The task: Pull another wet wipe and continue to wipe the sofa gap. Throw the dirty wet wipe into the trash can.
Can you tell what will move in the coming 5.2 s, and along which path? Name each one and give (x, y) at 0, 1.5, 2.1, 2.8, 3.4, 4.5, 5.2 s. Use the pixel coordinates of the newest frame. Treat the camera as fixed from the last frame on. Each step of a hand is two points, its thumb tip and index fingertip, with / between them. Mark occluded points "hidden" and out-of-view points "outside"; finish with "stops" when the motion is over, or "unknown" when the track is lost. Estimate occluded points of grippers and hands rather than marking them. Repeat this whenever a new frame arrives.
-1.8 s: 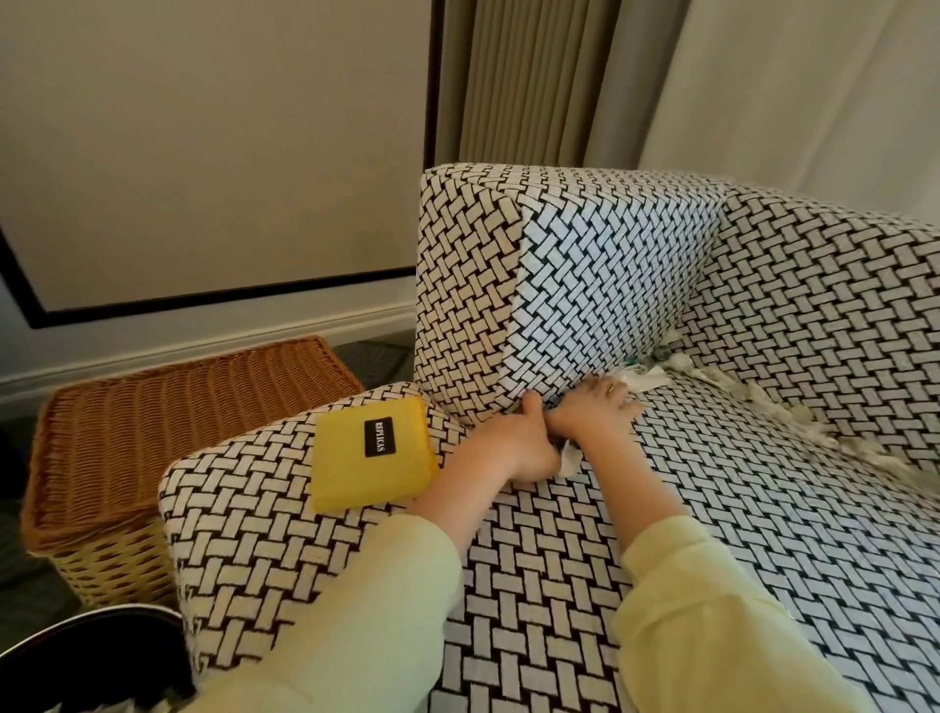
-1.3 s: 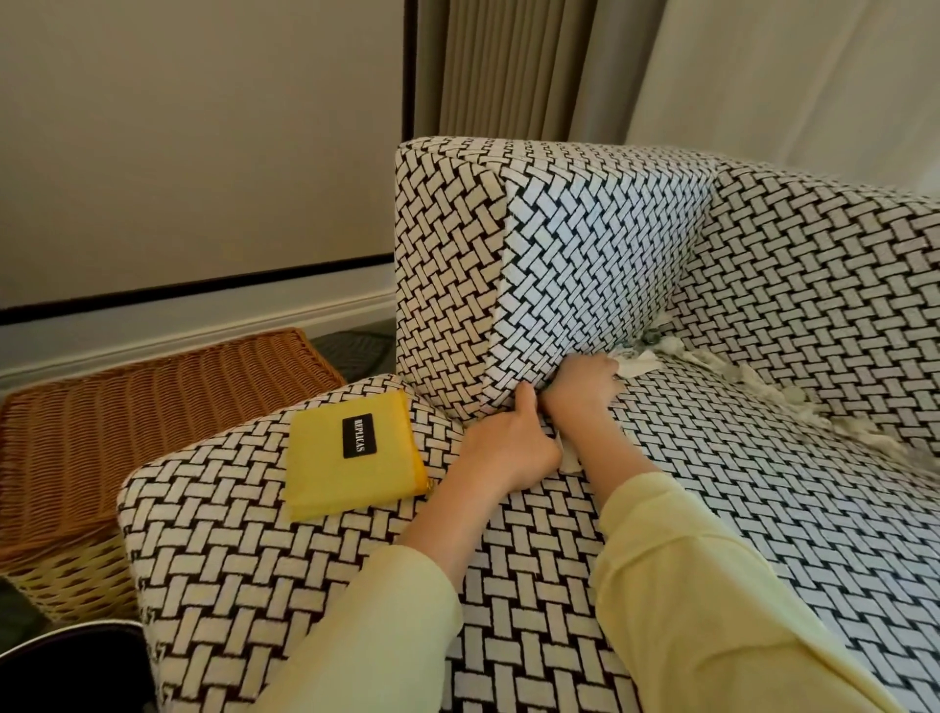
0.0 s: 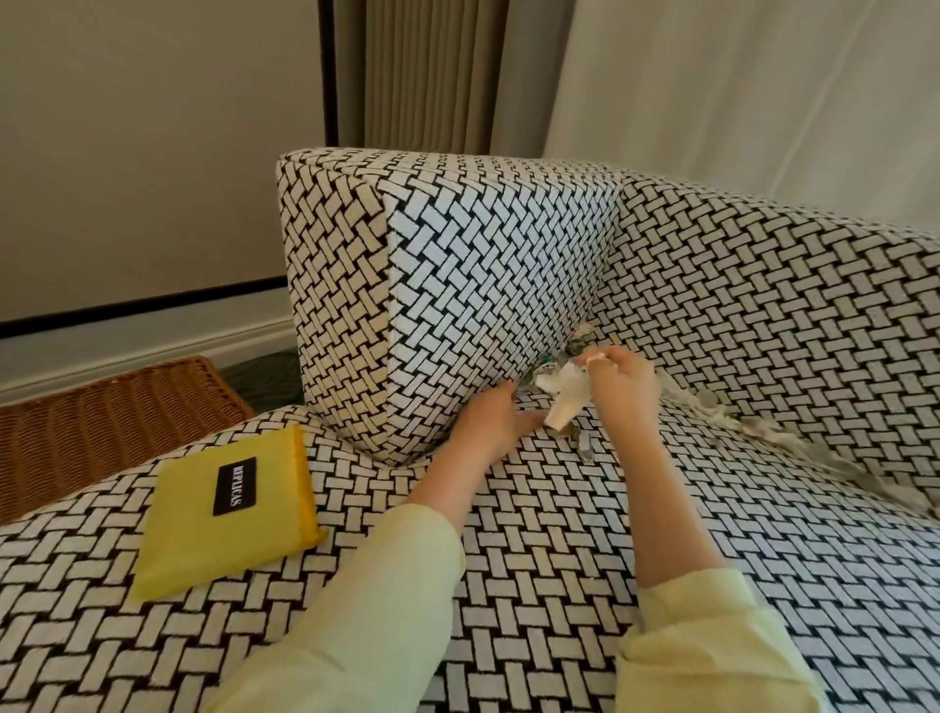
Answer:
bunch of white tissue scraps: (567, 390) (497, 372) (487, 408) (489, 430) (482, 442) outside outside
left hand: (548, 413)/(519, 385) (503, 369)/(520, 376) (479, 384)/(490, 402) (497, 409)/(498, 429) (491, 420)/(492, 448) outside outside
right hand: (596, 362)/(577, 356) (509, 369)/(496, 348) (492, 413)/(497, 410) (519, 449)/(513, 441) (515, 469)/(513, 465) outside outside

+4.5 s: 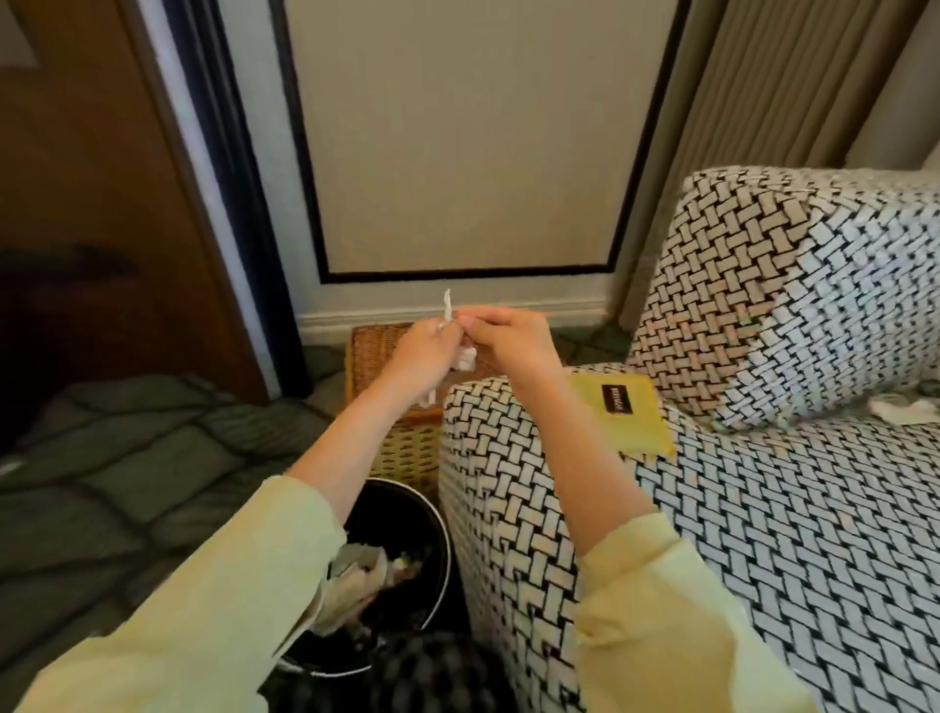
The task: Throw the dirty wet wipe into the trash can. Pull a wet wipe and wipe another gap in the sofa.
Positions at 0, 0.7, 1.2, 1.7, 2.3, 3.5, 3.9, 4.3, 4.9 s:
bunch of white tissue scraps: (457, 348) (348, 510) (344, 587) hidden hidden hidden hidden hidden hidden
bunch of tissue scraps with green wrapper: (905, 406) (905, 406) (905, 406) (905, 406) (905, 406) (889, 398) (902, 394) (914, 390) outside
left hand: (460, 316)/(475, 344) (365, 484)/(375, 499) (360, 450)/(364, 482) (586, 314)/(595, 344) (786, 427)/(753, 431) (853, 430)/(846, 396) (856, 419)/(857, 395) (854, 415)/(859, 394) (887, 410)/(856, 404)
right hand: (462, 325)/(455, 316) (363, 489)/(364, 489) (371, 464)/(378, 469) (584, 322)/(575, 334) (790, 420)/(803, 436) (844, 398)/(920, 381) (859, 394)/(900, 390) (935, 393)/(923, 377) outside

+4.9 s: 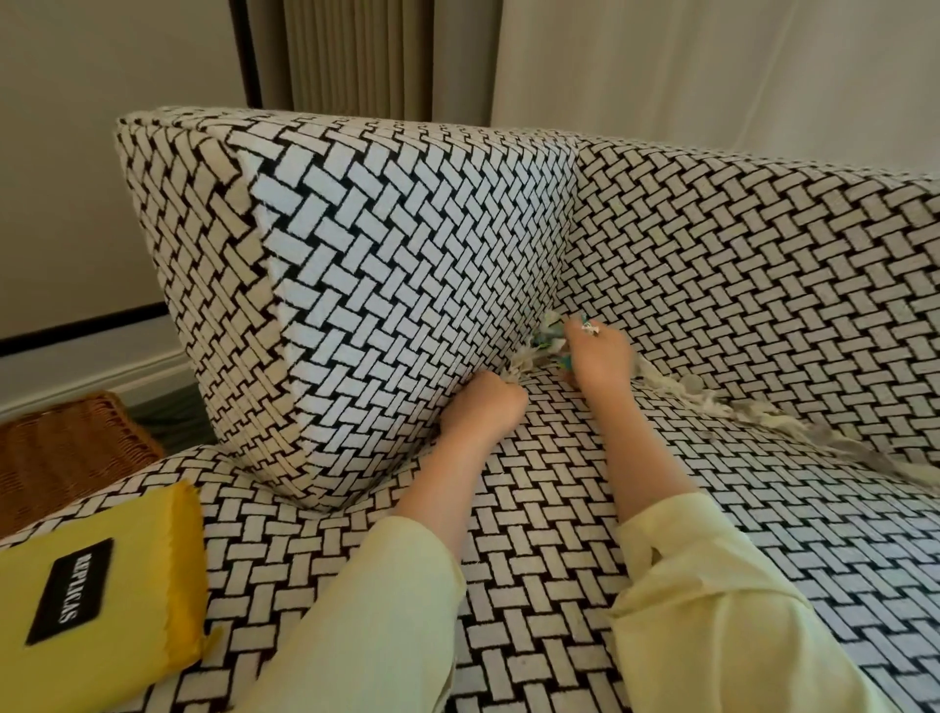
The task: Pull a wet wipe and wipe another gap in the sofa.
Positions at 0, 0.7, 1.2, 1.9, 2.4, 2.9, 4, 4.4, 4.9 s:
bunch of tissue scraps with green wrapper: (549, 348) (539, 340) (533, 335) (572, 373) (603, 347) (548, 359) (507, 392) (506, 395) (538, 359)
left hand: (513, 382)/(495, 380) (485, 399)/(507, 376) (498, 394)/(493, 357) (527, 385)/(527, 345) (536, 370)/(540, 334) (528, 311)/(576, 330) (495, 345)/(492, 363) (499, 348)/(487, 366) (518, 324)/(501, 343)
right hand: (568, 320)/(563, 346) (510, 361)/(517, 350) (523, 346)/(529, 352) (545, 403)/(555, 390) (614, 313)/(600, 331) (538, 319)/(536, 340) (516, 350)/(537, 350) (565, 351)/(558, 342) (576, 316)/(563, 314)

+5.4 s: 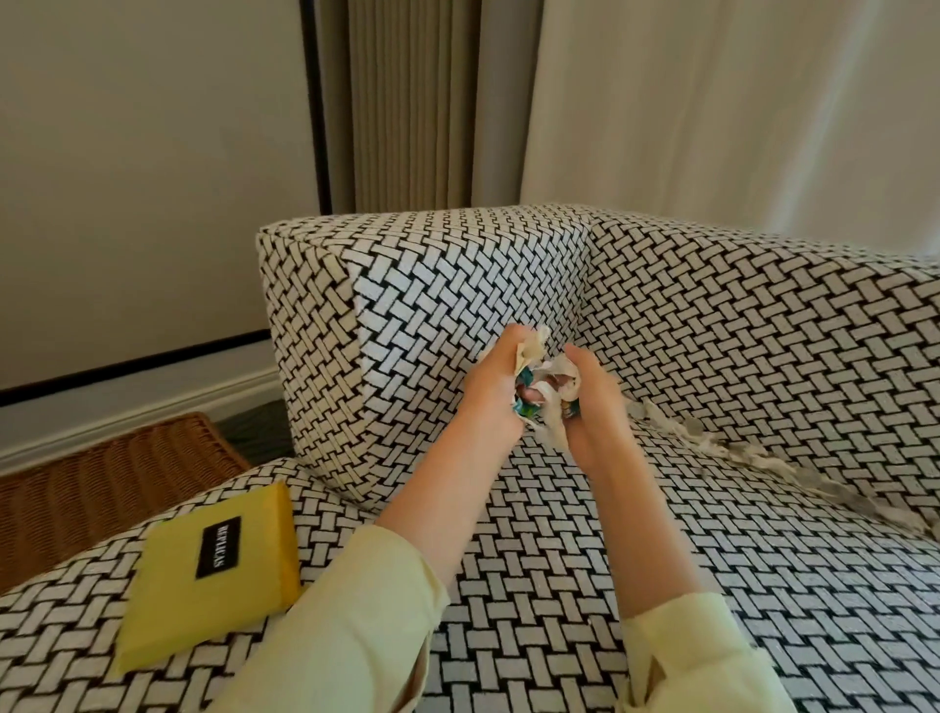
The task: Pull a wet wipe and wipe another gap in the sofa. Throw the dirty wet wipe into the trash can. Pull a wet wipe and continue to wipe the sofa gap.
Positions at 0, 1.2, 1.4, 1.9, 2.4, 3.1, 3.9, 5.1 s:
bunch of tissue scraps with green wrapper: (542, 387) outside outside outside outside hidden hidden hidden
left hand: (537, 344)/(525, 363) outside outside outside outside (458, 504)/(445, 471) (545, 434)/(527, 394) (559, 412)/(552, 415)
right hand: (555, 347)/(535, 359) outside outside outside outside (558, 502)/(601, 438) (566, 431)/(562, 408) (546, 393)/(549, 389)

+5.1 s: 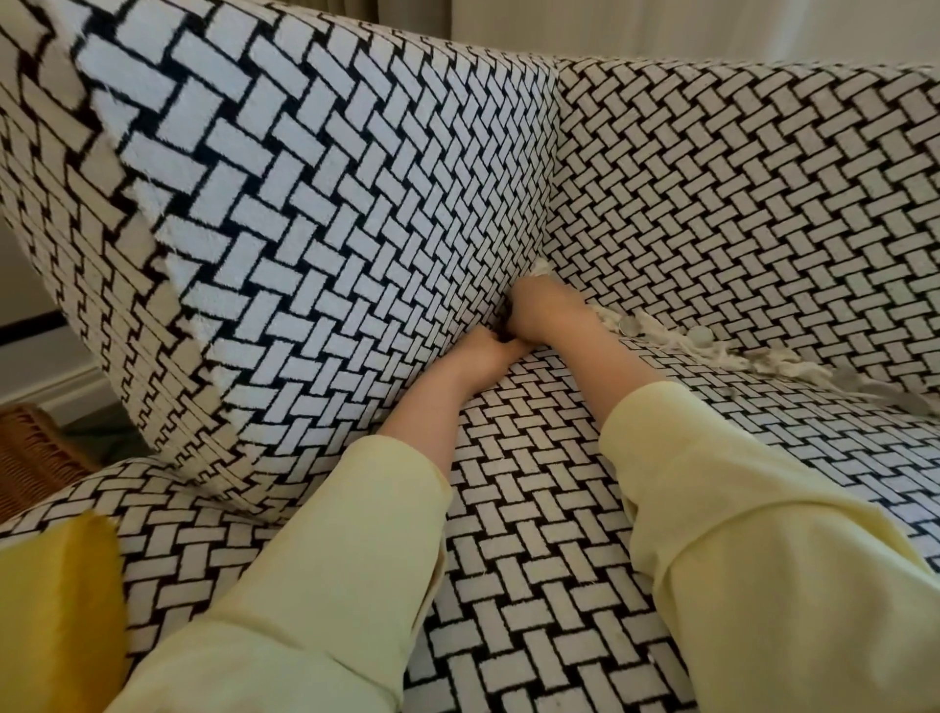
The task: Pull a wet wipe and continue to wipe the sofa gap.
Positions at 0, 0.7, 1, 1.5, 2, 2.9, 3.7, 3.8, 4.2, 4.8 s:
small bunch of silver coins: hidden (574, 273) (539, 306) (499, 331) (503, 330) (514, 334) (527, 334) (528, 335) (528, 335) (531, 378)
left hand: (536, 340)/(524, 345) (512, 305)/(514, 320) (522, 315)/(539, 305) (509, 317)/(522, 307) (513, 324)/(520, 310) (521, 314)/(535, 307) (531, 310)/(546, 301) (531, 309)/(549, 299) (534, 313)/(555, 297) (517, 345)/(559, 333)
right hand: (513, 319)/(516, 314) (563, 270)/(570, 277) (538, 277)/(533, 282) (569, 249)/(549, 253) (555, 299)/(556, 302) (575, 286)/(567, 276) (612, 306)/(597, 310) (614, 311)/(603, 316) (634, 295)/(631, 300) (533, 283)/(523, 315)

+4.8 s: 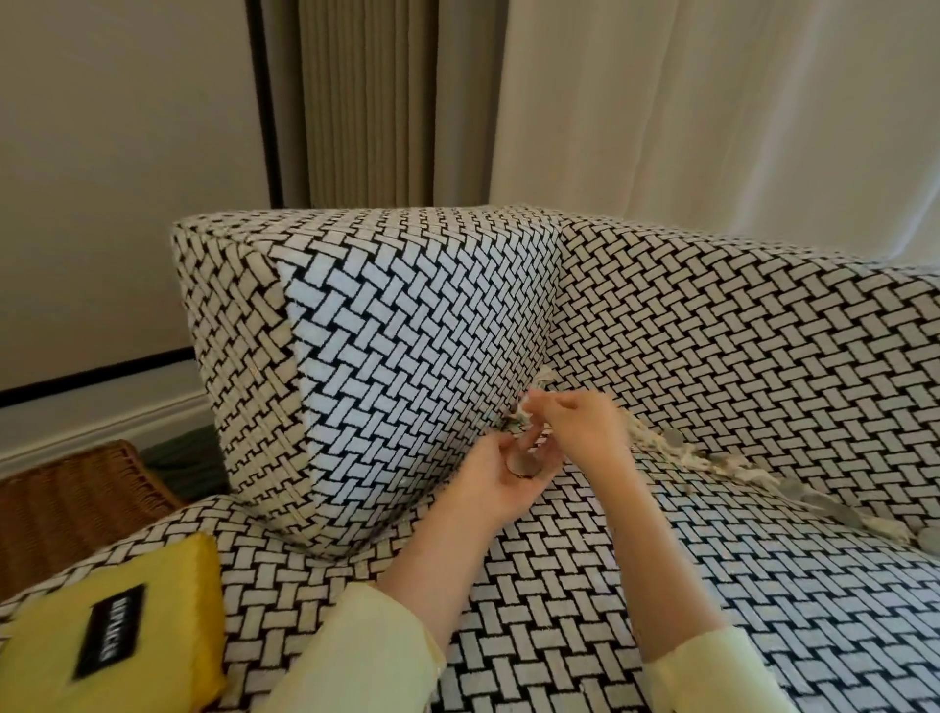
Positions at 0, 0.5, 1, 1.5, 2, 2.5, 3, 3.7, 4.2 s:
yellow zip pouch with black label: (115, 632) (115, 632) (115, 632) (199, 580) (179, 603) (261, 519) (251, 531) stops
small bunch of silver coins: (523, 462) (457, 530) (303, 590) (231, 580) hidden hidden hidden hidden hidden
left hand: (514, 434)/(547, 428) (429, 454)/(485, 439) (202, 490)/(184, 458) (169, 525)/(159, 510) (167, 544)/(163, 553) (193, 466)/(163, 486) (470, 515)/(457, 477) (540, 428)/(524, 400) (525, 428)/(522, 395)
right hand: (527, 389)/(520, 411) (462, 478)/(435, 475) (301, 544)/(274, 535) (234, 521)/(205, 525) (191, 513)/(173, 546) (412, 490)/(393, 436) (495, 476)/(468, 457) (567, 405)/(561, 386) (512, 405)/(533, 390)

